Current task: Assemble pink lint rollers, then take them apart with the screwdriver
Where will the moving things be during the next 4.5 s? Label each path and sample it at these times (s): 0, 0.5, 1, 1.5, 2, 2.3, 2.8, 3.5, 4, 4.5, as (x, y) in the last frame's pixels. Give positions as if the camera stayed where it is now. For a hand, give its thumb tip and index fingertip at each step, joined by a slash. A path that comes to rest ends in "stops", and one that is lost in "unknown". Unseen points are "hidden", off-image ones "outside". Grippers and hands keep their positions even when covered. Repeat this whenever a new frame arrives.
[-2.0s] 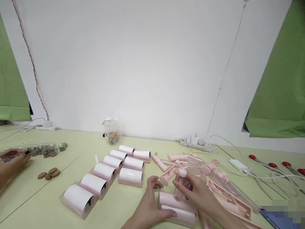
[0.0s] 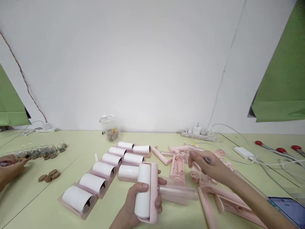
white lint roll: (143, 191) (145, 188) (149, 197) (153, 210) (161, 185) (159, 193) (161, 196) (156, 188) (160, 185) (148, 180)
pink roller frame: (154, 192) (155, 187) (161, 197) (167, 211) (172, 187) (168, 194) (171, 196) (168, 197) (177, 186) (197, 159)
translucent pink roller handle: (171, 182) (175, 181) (176, 193) (197, 198) (193, 159) hidden hidden hidden hidden hidden
clear-handled screwdriver: (206, 159) (211, 144) hidden hidden hidden (202, 175) (202, 190) (185, 203) (186, 173) (201, 150)
round pink end cap: hidden hidden hidden hidden hidden hidden hidden (154, 168) (153, 165) (143, 160)
left hand: (146, 187)/(156, 173) (146, 180)/(155, 170) (152, 197)/(163, 186) (160, 204)/(177, 222) (172, 181)/(167, 172) (169, 190)/(162, 174) (171, 195)/(166, 179) (170, 184)/(157, 172) (171, 177)/(157, 166) (151, 166)/(148, 166)
right hand: (189, 153)/(189, 169) (200, 138)/(194, 143) (166, 200)/(167, 185) (191, 177)/(201, 190) (187, 156)/(187, 156) (198, 164)/(188, 172) (190, 188)/(183, 192) (183, 196)/(167, 190) (171, 166)/(169, 169) (193, 147)/(197, 146)

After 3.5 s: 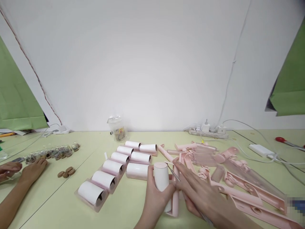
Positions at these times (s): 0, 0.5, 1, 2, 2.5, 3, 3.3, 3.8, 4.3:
white lint roll: (163, 184) (166, 181) (155, 176) (139, 171) (141, 172) (166, 181) (167, 182) (157, 174) (159, 175)
pink roller frame: (175, 194) (184, 183) (207, 157) (214, 160) stops
clear pink roller cover: (187, 194) (187, 194) (187, 194) (187, 194) (187, 194) (187, 194) (187, 194) (187, 194) (173, 190)
clear-handled screwdriver: (193, 200) (194, 170) (210, 148) (155, 216) (179, 174) (189, 168) (185, 171) (188, 188) (185, 194)
round pink end cap: (161, 165) (159, 162) (149, 158) (134, 154) (138, 156) (173, 175) (175, 178) (183, 188) hidden
round pink end cap: hidden hidden hidden (147, 191) (172, 178) (173, 182) (173, 184) (174, 188) hidden
left hand: (177, 181)/(163, 170) (177, 174)/(163, 164) (157, 163)/(155, 163) (142, 157)/(139, 158) (147, 160)/(142, 159) (171, 187)/(170, 171) (166, 187)/(169, 172) (159, 178)/(158, 164) (161, 180)/(160, 165)
right hand: (191, 193)/(175, 187) (177, 163)/(175, 166) (201, 144)/(205, 144) (146, 216)/(146, 203) (178, 174)/(173, 168) (175, 168)/(170, 161) (179, 177)/(172, 173) (193, 188)/(191, 188) (178, 192)/(180, 193)

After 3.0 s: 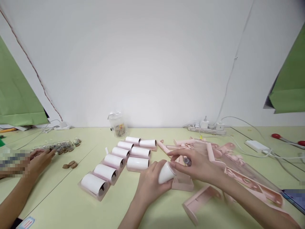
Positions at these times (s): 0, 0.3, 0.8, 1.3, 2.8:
white lint roll: (165, 173) (166, 174) (156, 167) (158, 168) (179, 184)
clear pink roller cover: (183, 183) (183, 183) (183, 183) (171, 180) (188, 220)
clear-handled screwdriver: (187, 161) (183, 164) (185, 180) (182, 185) hidden
round pink end cap: (172, 168) (173, 171) (181, 180) hidden hidden
left hand: (169, 178)/(169, 164) (164, 179)/(167, 165) (158, 170)/(157, 157) (160, 173)/(159, 158) (172, 177)/(171, 164)
right hand: (174, 161)/(169, 155) (177, 170)/(171, 166) (190, 180)/(188, 179) (176, 183)/(178, 184) unknown

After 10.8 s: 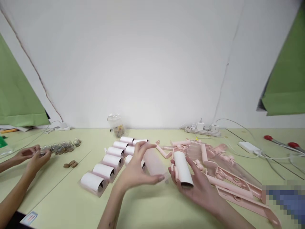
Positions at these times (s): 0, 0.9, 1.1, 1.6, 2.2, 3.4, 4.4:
white lint roll: (183, 169) (185, 165) (182, 172) (179, 186) (165, 165) (147, 170) (160, 180)
pink roller frame: (163, 151) (163, 151) (163, 151) (163, 151) (163, 151) (159, 148) (172, 181)
clear pink roller cover: (155, 164) (127, 177) stops
round pink end cap: hidden (174, 166) (161, 152) (170, 166) hidden hidden hidden
round pink end cap: (176, 172) (173, 168) (173, 168) (169, 186) (158, 158) (143, 155) hidden
left hand: (160, 176)/(156, 148) (172, 163)/(173, 166) (157, 150)/(159, 154) (169, 170)/(168, 167) (159, 170)/(159, 164) (142, 156)/(146, 156) (173, 176)/(161, 159)
right hand: (185, 156)/(175, 160) (189, 156)/(181, 155) (183, 160)/(174, 163) (174, 169)/(168, 192) (183, 162)/(169, 163) (153, 147)/(154, 144) (175, 172)/(175, 160)

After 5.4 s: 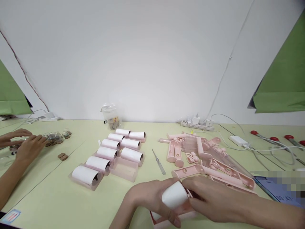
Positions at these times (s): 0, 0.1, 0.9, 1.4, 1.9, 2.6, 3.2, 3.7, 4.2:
white lint roll: (172, 198) (171, 196) (167, 184) (190, 184) (194, 174) (170, 206) (175, 207) (178, 205) (179, 207)
pink roller frame: (179, 213) (179, 211) (180, 189) (200, 182) (204, 171) (167, 193) (176, 198) (179, 194) (179, 195)
clear pink roller cover: (124, 169) (124, 169) (124, 169) (124, 171) (175, 194) (176, 214) (176, 212) (178, 209) (180, 211)
translucent pink roller handle: (176, 135) (176, 135) (176, 135) (176, 135) (176, 135) (176, 135) (176, 135) (172, 136) (166, 137)
left hand: (182, 228)/(187, 190) (180, 228)/(184, 190) (174, 204)/(178, 181) (134, 190)/(138, 168) (172, 210)/(173, 182) (166, 221)/(160, 187) (164, 215)/(173, 186) (166, 214)/(162, 170) (169, 217)/(165, 177)
right hand: (194, 196)/(187, 203) (193, 195)/(189, 202) (182, 180)/(174, 177) (195, 167)/(185, 163) (196, 159)/(191, 152) (161, 198)/(157, 191) (183, 144)/(181, 149) (171, 141)/(171, 139) (162, 140)/(157, 137)

